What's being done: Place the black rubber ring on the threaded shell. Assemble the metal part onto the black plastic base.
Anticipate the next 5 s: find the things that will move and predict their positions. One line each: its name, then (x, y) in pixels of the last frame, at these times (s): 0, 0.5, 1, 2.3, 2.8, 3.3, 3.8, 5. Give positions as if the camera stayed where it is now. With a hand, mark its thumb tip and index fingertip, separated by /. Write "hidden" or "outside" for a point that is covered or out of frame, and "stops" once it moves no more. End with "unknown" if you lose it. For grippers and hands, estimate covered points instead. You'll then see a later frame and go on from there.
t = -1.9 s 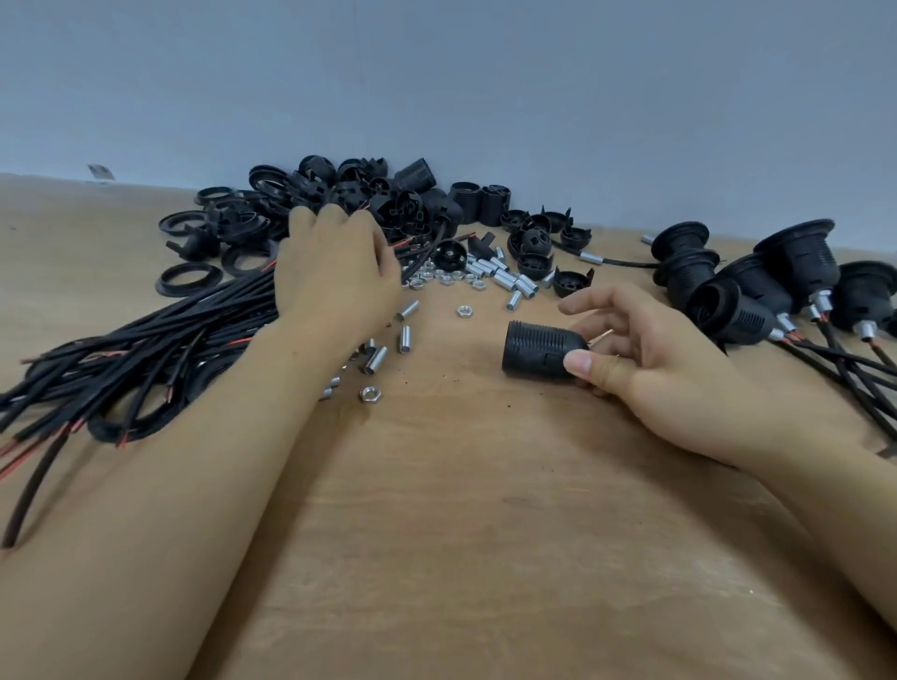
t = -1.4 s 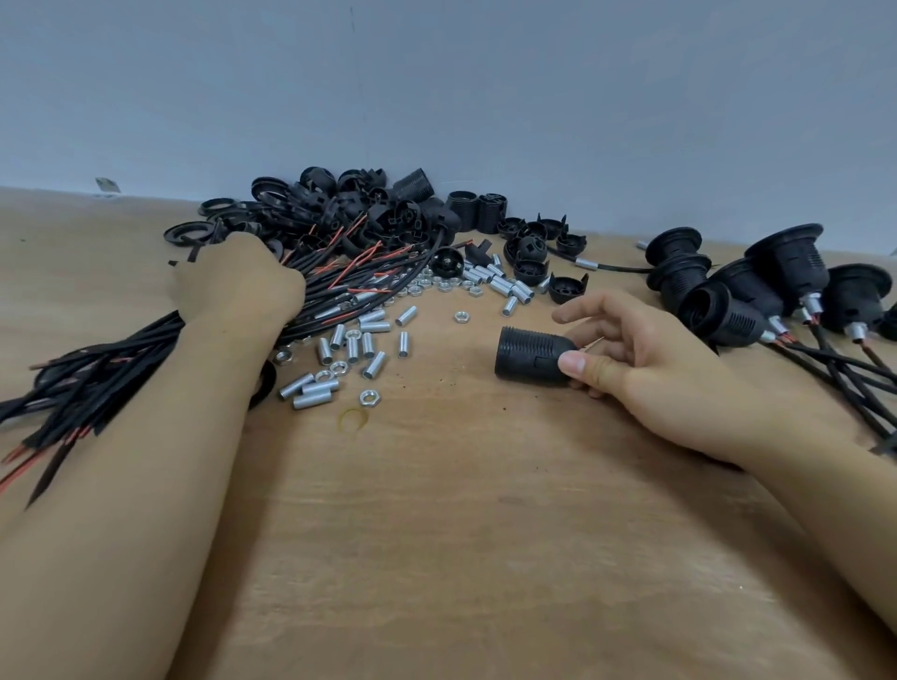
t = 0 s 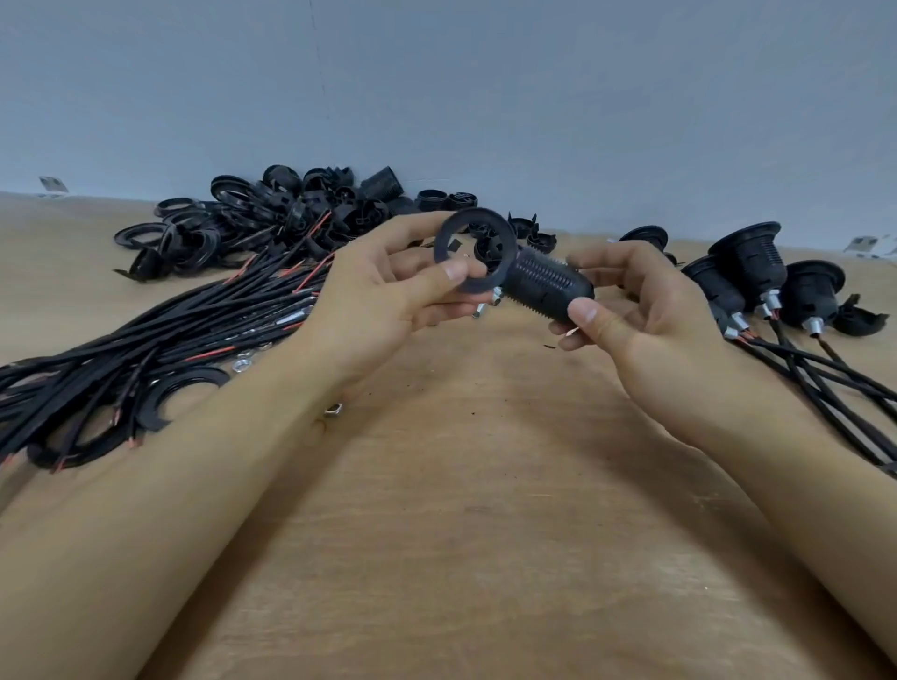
black threaded socket shell with cable: (547, 285) (513, 305) (515, 315) (552, 289) (566, 290) (709, 230) (694, 251) (694, 251)
black rubber ring: (475, 251) (465, 300) (469, 313) (519, 284) (534, 284) (691, 213) (686, 231) (686, 231)
left hand: (457, 265)/(460, 226) (448, 323)/(497, 312) (444, 336)/(506, 323) (444, 340)/(522, 195) (485, 318)/(553, 223) (459, 324)/(507, 275) (385, 311)/(398, 317) (456, 322)/(472, 307)
right hand: (572, 298)/(569, 259) (537, 332)/(531, 276) (536, 338)/(524, 279) (576, 291)/(561, 267) (586, 295)/(570, 266) (709, 244)/(727, 220) (555, 326)/(537, 298) (548, 311)/(562, 320)

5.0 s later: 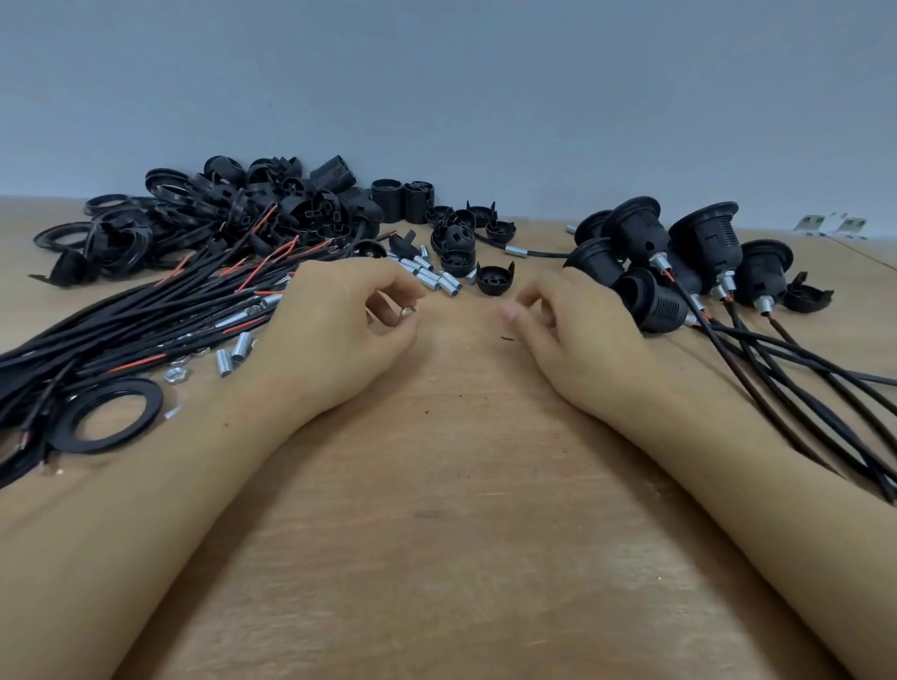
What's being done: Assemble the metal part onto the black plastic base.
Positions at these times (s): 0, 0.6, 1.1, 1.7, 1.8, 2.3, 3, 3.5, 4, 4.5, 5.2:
silver threaded metal tube: hidden (471, 348) (470, 329) (469, 303) (472, 300) (475, 299) (474, 307) (485, 294) (494, 286) (489, 297) (510, 287)
silver hex nut: hidden hidden hidden hidden (454, 299) (461, 298) (460, 303) (475, 292) (496, 286) (491, 297) (514, 286)
left hand: (408, 317)/(423, 300) (424, 315)/(437, 296) (442, 306)/(443, 288) (457, 308)/(460, 289) (453, 309)/(456, 289) (456, 302)/(451, 279) (452, 303)/(450, 290) (404, 300)/(436, 243) (373, 323)/(435, 238) (424, 355)/(467, 254) (346, 302)/(338, 288)
right hand: (502, 301)/(518, 310) (490, 337)/(524, 314) (478, 307)/(487, 317) (473, 312)/(474, 304) (471, 316)/(470, 299) (479, 308)/(478, 306) (471, 318)/(482, 316) (496, 276)/(494, 319) (510, 259)/(503, 312) (501, 267)/(495, 319) (526, 250)/(515, 304)

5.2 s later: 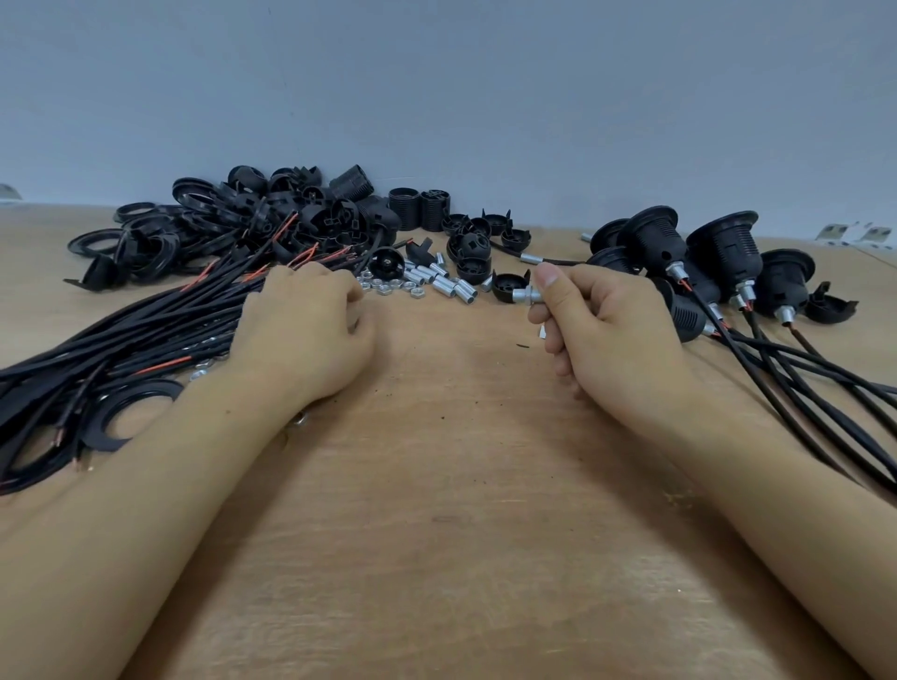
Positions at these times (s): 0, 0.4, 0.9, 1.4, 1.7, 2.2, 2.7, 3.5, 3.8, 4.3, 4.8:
silver threaded metal tube: (527, 294) (525, 296) (511, 307) (504, 284) (509, 289) (501, 296) (504, 307) (508, 300) (511, 303) (524, 315) (511, 305)
silver hex nut: (531, 294) (529, 297) (514, 307) (508, 284) (507, 289) (498, 296) (498, 307) (504, 300) (505, 303) (512, 314) (507, 305)
black plastic base cap with prongs: (387, 264) (387, 264) (387, 285) (471, 284) (481, 289) (474, 300) (483, 307) (491, 306) (486, 308) (486, 317) (481, 311)
left hand: (364, 308)/(356, 294) (325, 312)/(339, 276) (399, 290)/(391, 228) (481, 291)/(470, 250) (478, 291)/(478, 265) (473, 266)/(486, 277) (476, 255)/(501, 307) (485, 286)/(494, 279) (485, 286)/(494, 281) (491, 289)/(496, 286) (487, 290)/(491, 279)
right hand: (544, 259)/(532, 312) (541, 264)/(528, 309) (525, 275)/(517, 328) (518, 283)/(514, 283) (513, 294)/(512, 278) (514, 288)/(506, 287) (517, 302)/(515, 305) (517, 276)/(520, 327) (518, 272)/(515, 320) (528, 263)/(527, 347) (517, 286)/(520, 325)

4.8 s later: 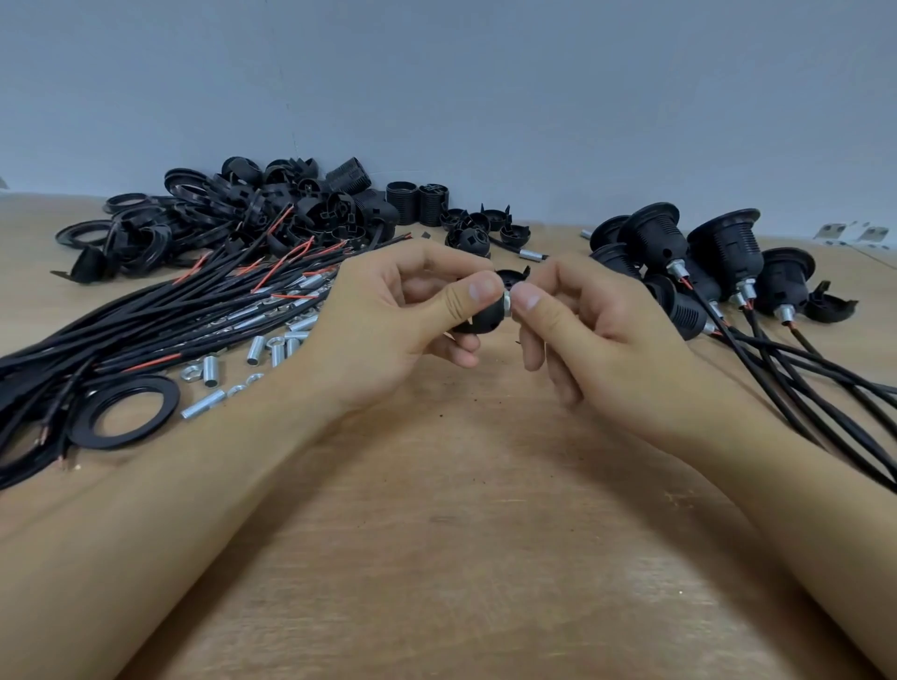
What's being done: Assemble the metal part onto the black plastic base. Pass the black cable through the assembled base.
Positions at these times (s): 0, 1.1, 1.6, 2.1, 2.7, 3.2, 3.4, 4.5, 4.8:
silver threaded metal tube: (512, 301) (535, 305) (626, 226) (644, 220) (599, 231) (562, 241) (591, 220) (617, 221) hidden
silver hex nut: (507, 301) (529, 305) (623, 220) (641, 215) (596, 228) (559, 238) (587, 216) (614, 218) hidden
black plastic base cap with prongs: (485, 307) (508, 304) (610, 197) (627, 192) (529, 280) (547, 217) (575, 187) (607, 195) (575, 219)
black cable with red and black wires: hidden hidden (465, 246) (482, 278) (361, 164) (365, 194) (374, 206) (408, 231) (386, 193)
black plastic base cap with prongs: hidden hidden (595, 348) (552, 343) (552, 343) (533, 281) (554, 247) (584, 333) (584, 333)
left hand: (487, 286)/(491, 275) (304, 284)/(312, 291) (385, 242)/(406, 235) (420, 256)/(441, 256) (345, 170)/(339, 171) (375, 172)/(354, 206) (387, 189)/(372, 219) (395, 228)/(404, 231) (339, 185)/(360, 199)
right hand: (518, 282)/(521, 321) (537, 267)/(545, 336) (640, 205)/(611, 260) (659, 196)/(630, 245) (555, 262)/(549, 299) (569, 230)/(531, 261) (601, 203)/(568, 238) (623, 209)/(608, 243) (580, 253)/(581, 260)

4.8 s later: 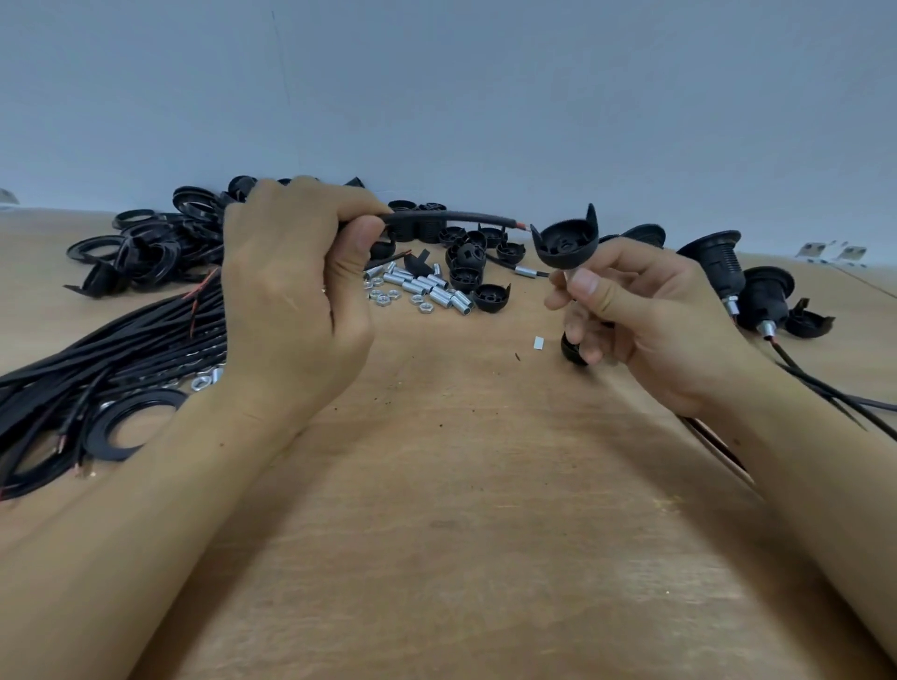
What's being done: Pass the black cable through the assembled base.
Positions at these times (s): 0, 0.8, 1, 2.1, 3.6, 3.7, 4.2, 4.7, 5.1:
silver threaded metal tube: hidden hidden hidden (548, 289) hidden hidden hidden (571, 261) (517, 305)
silver hex nut: hidden hidden hidden hidden hidden hidden hidden (567, 261) (513, 304)
black plastic base cap with prongs: (566, 243) (542, 276) (541, 278) (525, 296) (564, 255) (564, 256) (559, 252) (540, 258) (490, 299)
black cable with red and black wires: (392, 217) (415, 246) (416, 249) (401, 246) (439, 254) (432, 247) (433, 254) (434, 258) (458, 288)
black plastic base cap with prongs: (576, 349) hidden hidden (504, 308) (494, 330) stops
left hand: (350, 211)/(367, 223) (380, 232)/(393, 256) (378, 234)/(391, 257) (366, 234)/(373, 255) (402, 239)/(413, 251) (395, 238)/(408, 249) (399, 241)/(407, 255) (404, 249)/(414, 260) (455, 284)/(455, 267)
right hand: (571, 273)/(572, 280) (555, 308)/(547, 306) (556, 311)/(549, 311) (552, 283)/(542, 296) (577, 264)/(560, 274) (575, 263)/(560, 274) (581, 261)/(558, 273) (582, 255)/(578, 267) (531, 309)/(521, 318)

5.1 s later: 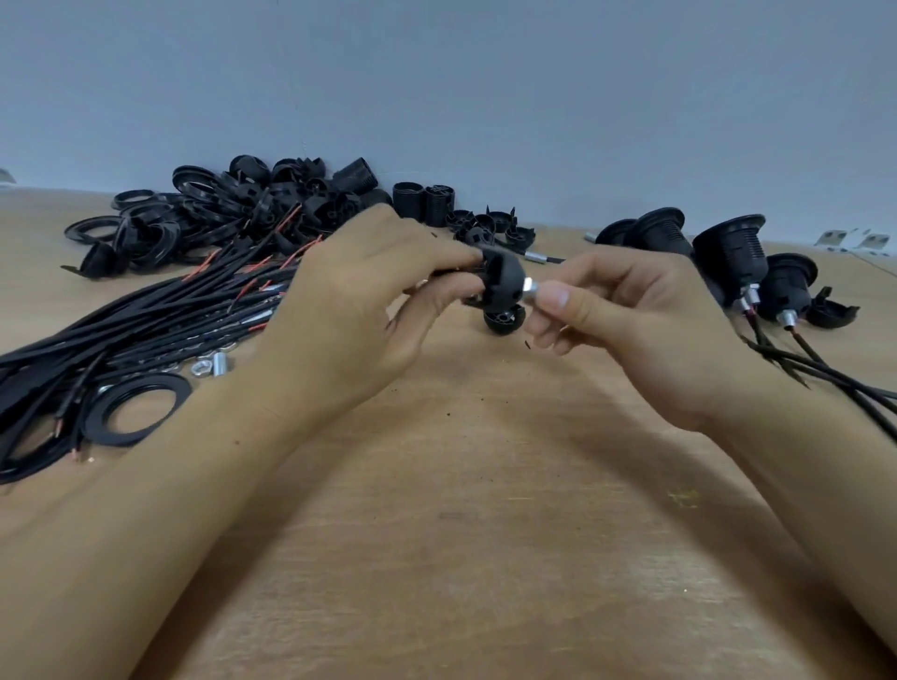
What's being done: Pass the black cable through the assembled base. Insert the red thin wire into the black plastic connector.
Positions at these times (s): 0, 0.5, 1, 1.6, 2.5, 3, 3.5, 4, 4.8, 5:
silver threaded metal tube: (531, 289) (544, 296) (628, 222) (606, 319) (583, 420) (588, 421) (590, 418) (600, 416) hidden hidden
silver hex nut: (527, 287) (538, 294) (614, 221) (596, 315) (577, 415) (582, 415) (583, 413) (597, 409) hidden hidden
black plastic base cap with prongs: (502, 282) (510, 293) (577, 220) (561, 405) (554, 397) (561, 396) (561, 396) (581, 388) (549, 402) (547, 403)
black cable with red and black wires: (468, 271) (481, 286) (490, 212) (519, 343) (518, 322) (533, 298) (530, 303) (562, 278) (573, 331) (574, 331)
black cylindrical socket connector: (408, 200) (408, 200) (408, 200) (408, 200) (408, 200) (408, 200) (416, 231) (427, 273) (463, 313) (465, 314)
left hand: (466, 266)/(465, 248) (457, 267)/(464, 271) (397, 195)/(404, 185) (460, 319)/(465, 325) (476, 296)/(477, 273) (441, 243)/(448, 239) (411, 204)/(402, 197) (423, 214)/(464, 255) (459, 262)/(483, 309) (459, 262)/(474, 313)
right hand: (546, 293)/(534, 303) (545, 304)/(541, 304) (646, 229)/(586, 166) (507, 339)/(475, 332) (504, 295)/(494, 315) (517, 286)/(516, 304) (514, 289)/(506, 309) (550, 263)/(546, 276) (506, 292)/(498, 302) (512, 287)/(505, 307)

